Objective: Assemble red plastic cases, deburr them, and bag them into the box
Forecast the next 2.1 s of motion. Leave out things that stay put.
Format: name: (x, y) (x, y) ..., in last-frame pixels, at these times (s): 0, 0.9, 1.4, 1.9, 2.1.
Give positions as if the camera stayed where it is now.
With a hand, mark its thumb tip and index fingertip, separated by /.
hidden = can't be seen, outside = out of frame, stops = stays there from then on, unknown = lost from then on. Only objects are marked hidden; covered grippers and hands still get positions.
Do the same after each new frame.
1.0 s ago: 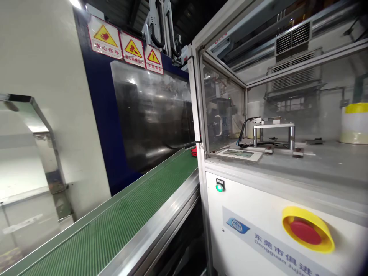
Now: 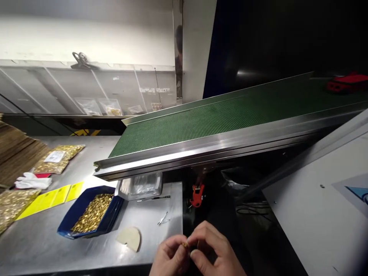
left hand: (186, 246)/(189, 250) (202, 261)/(205, 265) unknown
right hand: (191, 252)/(187, 246) (202, 260)/(197, 259) outside outside outside

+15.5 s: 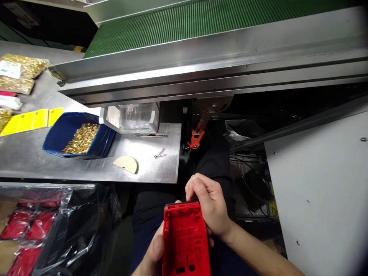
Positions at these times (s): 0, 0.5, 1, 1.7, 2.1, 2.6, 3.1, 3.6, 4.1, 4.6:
red plastic case with black trim: (185, 240) (184, 240) (174, 240) (144, 260) (162, 259) (166, 255) (169, 255) (169, 262) (165, 267) (165, 271)
metal nail clippers: (160, 153) (160, 153) (160, 153) (163, 155) (178, 207) (178, 239) (177, 239) (182, 226) (180, 231) (186, 222)
left hand: (160, 235)/(199, 222) (159, 234)/(197, 213) (149, 231)/(185, 213) (112, 253)/(153, 212) (142, 274)/(166, 215) (163, 270)/(176, 215) (167, 272)/(177, 215) (158, 255)/(181, 231) (156, 261)/(184, 230) (152, 267)/(186, 240)
right hand: (194, 178)/(192, 200) (211, 172)/(206, 193) (219, 167)/(212, 186) (161, 157)/(157, 155) (165, 215)/(160, 207) (169, 249)/(163, 239) (172, 241)/(165, 240) (179, 233)/(167, 228) (173, 236)/(163, 234) (180, 227)/(170, 222)

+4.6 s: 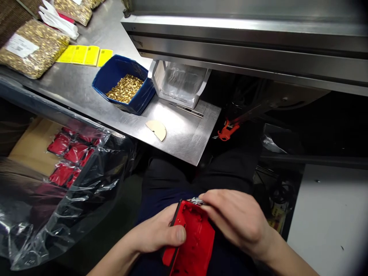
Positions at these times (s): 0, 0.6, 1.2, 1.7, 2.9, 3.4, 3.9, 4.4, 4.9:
red plastic case with black trim: (191, 240) (191, 239) (191, 242) (173, 247) hidden hidden (160, 271) (150, 273) outside
metal nail clippers: (198, 202) (206, 199) (188, 154) (189, 148) (180, 261) (175, 268) (189, 262) (162, 256) (157, 266)
left hand: (186, 233)/(209, 220) (187, 257)/(204, 214) outside/(205, 215) outside/(196, 228) unknown
right hand: (209, 207)/(202, 198) (209, 211)/(207, 199) (186, 158)/(186, 156) (190, 151)/(189, 150) outside/(205, 256) outside/(205, 266) outside/(216, 263) outside/(190, 252) outside/(188, 262)

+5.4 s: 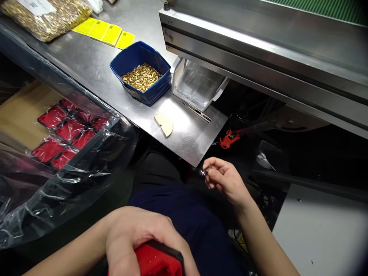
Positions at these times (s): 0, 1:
red plastic case with black trim: (155, 262) (161, 186)
metal nail clippers: (206, 172) (191, 134)
left hand: outside (152, 169)/(158, 164)
right hand: (206, 173)/(202, 170) (190, 138)/(192, 134)

